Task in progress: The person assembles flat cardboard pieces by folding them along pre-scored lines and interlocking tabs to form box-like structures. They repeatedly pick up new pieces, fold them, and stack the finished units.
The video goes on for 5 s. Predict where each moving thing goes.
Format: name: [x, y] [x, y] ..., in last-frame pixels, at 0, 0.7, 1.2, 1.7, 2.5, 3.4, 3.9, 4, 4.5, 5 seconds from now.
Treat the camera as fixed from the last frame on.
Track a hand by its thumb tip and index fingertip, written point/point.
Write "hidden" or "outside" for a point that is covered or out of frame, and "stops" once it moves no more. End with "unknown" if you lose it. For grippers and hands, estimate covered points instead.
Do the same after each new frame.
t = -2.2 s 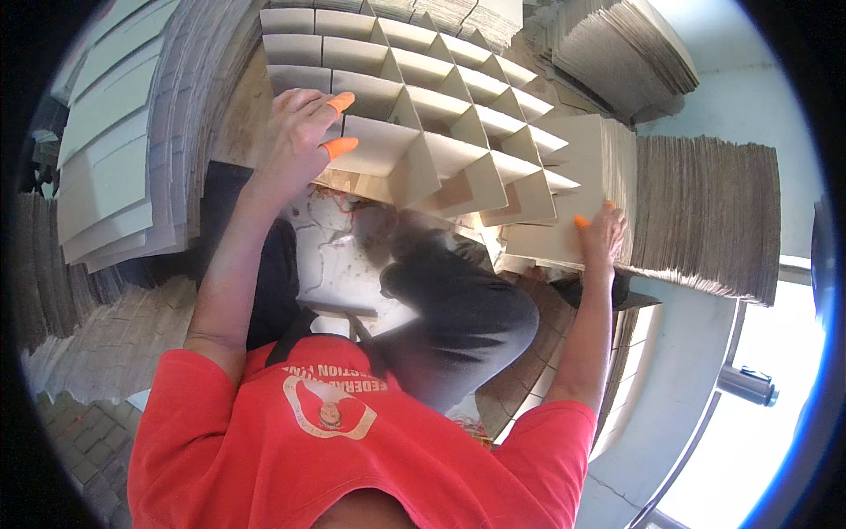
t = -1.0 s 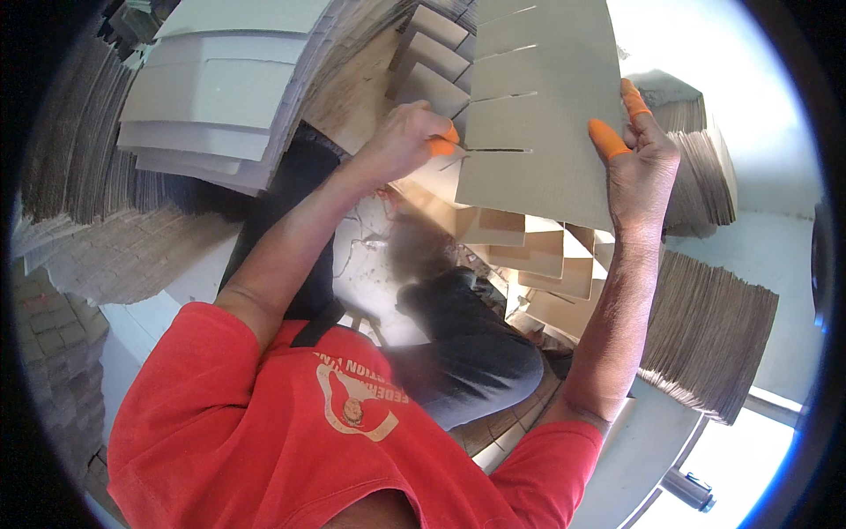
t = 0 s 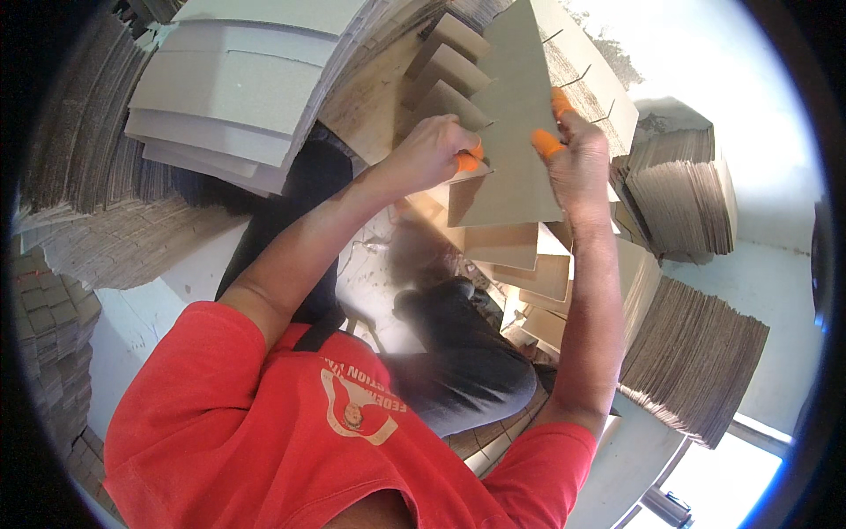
cardboard divider grid: [465, 112] [527, 169] [563, 202] [647, 224] outside outside stops
short slotted cardboard sheet: [516, 132] [481, 177] hidden hidden hidden hidden hidden hidden hidden hidden
short slotted cardboard sheet: hidden hidden [587, 291] [587, 291] [586, 284] [674, 277] [642, 223] [639, 220] [633, 228] [652, 238]
long slotted cardboard sheet: hidden hidden hidden hidden [573, 58] [571, 55] [575, 55] [573, 53] [574, 62] [553, 79]
left hand: [456, 156]/[476, 155] [476, 173]/[529, 145] [522, 141]/[592, 125] [583, 103]/[590, 102] outside [577, 95]/[597, 67] [586, 78]/[587, 77] [582, 75]/[581, 71] [585, 82]/[605, 85] [574, 131]/[593, 130]
right hand: [536, 134]/[544, 108] [574, 198]/[588, 196] [592, 317]/[613, 319] [594, 319]/[615, 315] [602, 311]/[618, 312] [625, 312]/[624, 306] [602, 267]/[604, 257] [603, 259]/[603, 251] [599, 265]/[602, 249] [600, 275]/[604, 260]

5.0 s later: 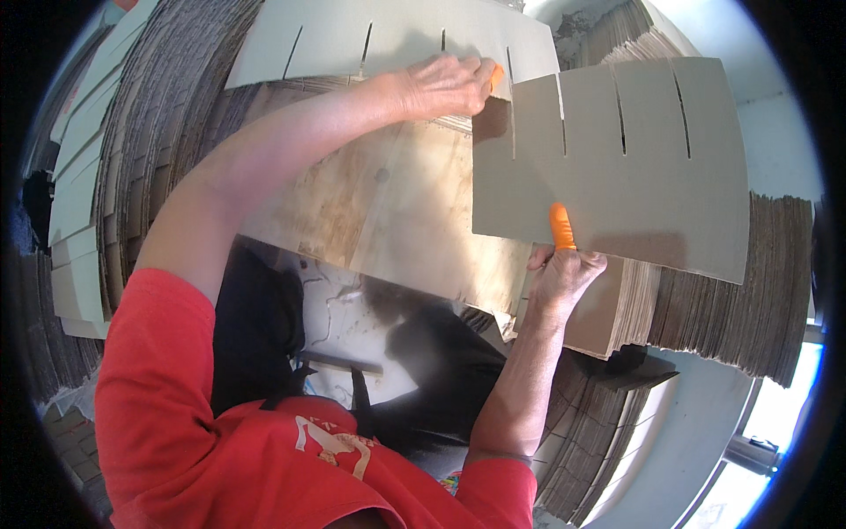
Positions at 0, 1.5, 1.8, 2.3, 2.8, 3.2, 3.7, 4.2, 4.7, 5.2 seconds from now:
short slotted cardboard sheet: [608, 165] [595, 140] [594, 137] [605, 142] [586, 150] [561, 135] [564, 135] [571, 140] [575, 139] [580, 157]
long slotted cardboard sheet: [390, 46] [382, 187] [379, 187] [385, 207] [274, 181] hidden hidden hidden hidden hidden
long slotted cardboard sheet: hidden [402, 26] [380, 49] [391, 78] [395, 171] [381, 185] [382, 184] [389, 196] [392, 222] hidden
long slotted cardboard sheet: hidden hidden hidden hidden hidden [415, 25] [386, 36] [386, 51] [378, 91] [409, 168]
left hand: [453, 85]/[475, 71] [456, 52]/[473, 44] [456, 75]/[456, 70] [473, 137]/[488, 126] [491, 233]/[495, 197] [436, 42]/[445, 16] [461, 58]/[470, 49] [453, 65]/[457, 59] [467, 144]/[476, 125] [505, 215]/[500, 175]
right hand: [562, 246]/[557, 225] [540, 235]/[526, 210] [539, 234]/[525, 217] [543, 229]/[535, 202] [551, 241]/[539, 235] [534, 236]/[520, 206] [538, 234]/[522, 208] [544, 241]/[530, 215] [541, 229]/[532, 207] [560, 239]/[554, 214]

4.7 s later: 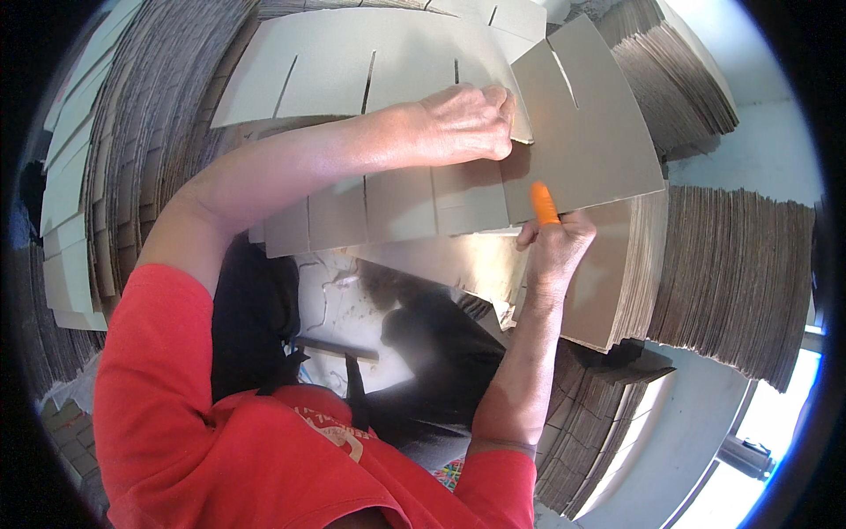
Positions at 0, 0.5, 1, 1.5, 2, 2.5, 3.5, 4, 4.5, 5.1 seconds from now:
short slotted cardboard sheet: [582, 126] [586, 145] [579, 135] [581, 136] [598, 134] [573, 258] [548, 345] stops
long slotted cardboard sheet: hidden hidden hidden hidden hidden [400, 272] [407, 226] [412, 251] [397, 252] [367, 250]
long slotted cardboard sheet: [390, 205] hidden hidden hidden hidden [389, 264] [400, 235] stops
long slotted cardboard sheet: [377, 69] [409, 149] [409, 157] [414, 157] [409, 188] [396, 217] [378, 133] stops
long slotted cardboard sheet: hidden hidden [469, 14] [419, 6] [404, 41] [426, 135] [373, 127] stops
short slotted cardboard sheet: hidden hidden hidden hidden hidden hidden [591, 240] [600, 241] [649, 207] [562, 198]
left hand: [469, 126]/[479, 107] [508, 200]/[503, 158] [437, 18]/[448, 10] [486, 19]/[496, 9] [505, 98]/[514, 84] [517, 114]/[506, 94] [405, 181]/[422, 151] [385, 224]/[395, 206] [412, 233]/[419, 218] [416, 227]/[410, 218]
right hand: [544, 216]/[536, 193] [564, 227]/[559, 201] [554, 223]/[550, 198] [551, 219]/[547, 197] [548, 212]/[586, 192] [589, 141]/[599, 88] [604, 289]/[625, 281] [623, 281]/[635, 280] [707, 292]/[742, 265] [634, 269]/[665, 230]

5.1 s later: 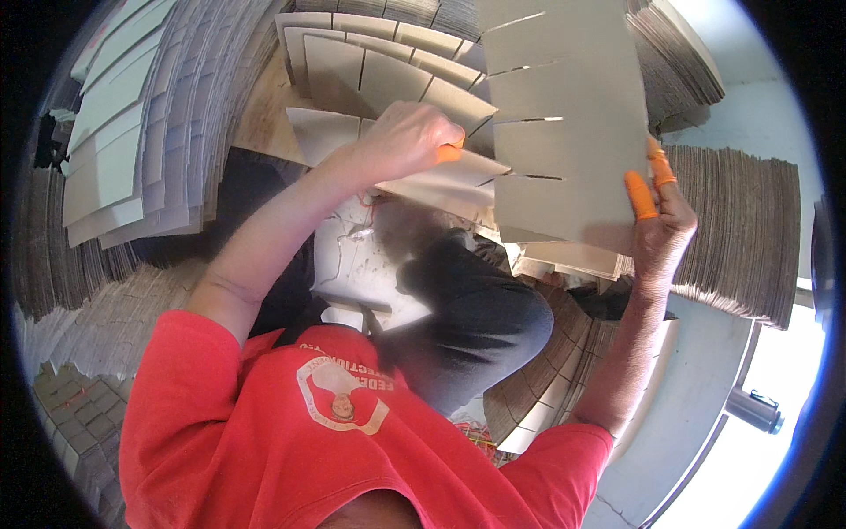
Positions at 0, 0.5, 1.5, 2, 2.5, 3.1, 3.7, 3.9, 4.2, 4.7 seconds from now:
long slotted cardboard sheet: [403, 86] [400, 109] [378, 88] stops
long slotted cardboard sheet: [397, 30] [397, 30] [412, 33] [426, 36] [436, 48] [339, 20] stops
short slotted cardboard sheet: [568, 126] [556, 125] [521, 118] [511, 117] [531, 232] stops
short slotted cardboard sheet: hidden hidden hidden hidden hidden [608, 190] [561, 82] [520, 76] [505, 61] [484, 70]
left hand: [448, 148]/[443, 141] [429, 98]/[426, 97] [425, 23]/[425, 24] [433, 19]/[435, 17] [469, 28]/[487, 12] [461, 75]/[471, 38] [396, 139]/[401, 127] [388, 138]/[402, 131] [389, 137]/[400, 132] [394, 132]/[404, 127]
right hand: [632, 178]/[652, 145] [622, 176]/[642, 142] [577, 166]/[576, 119] [560, 163]/[553, 122] [571, 168]/[580, 144] [630, 231]/[641, 230] [651, 151]/[672, 120] [614, 118]/[629, 82] [599, 97]/[612, 63] [569, 97]/[577, 64]

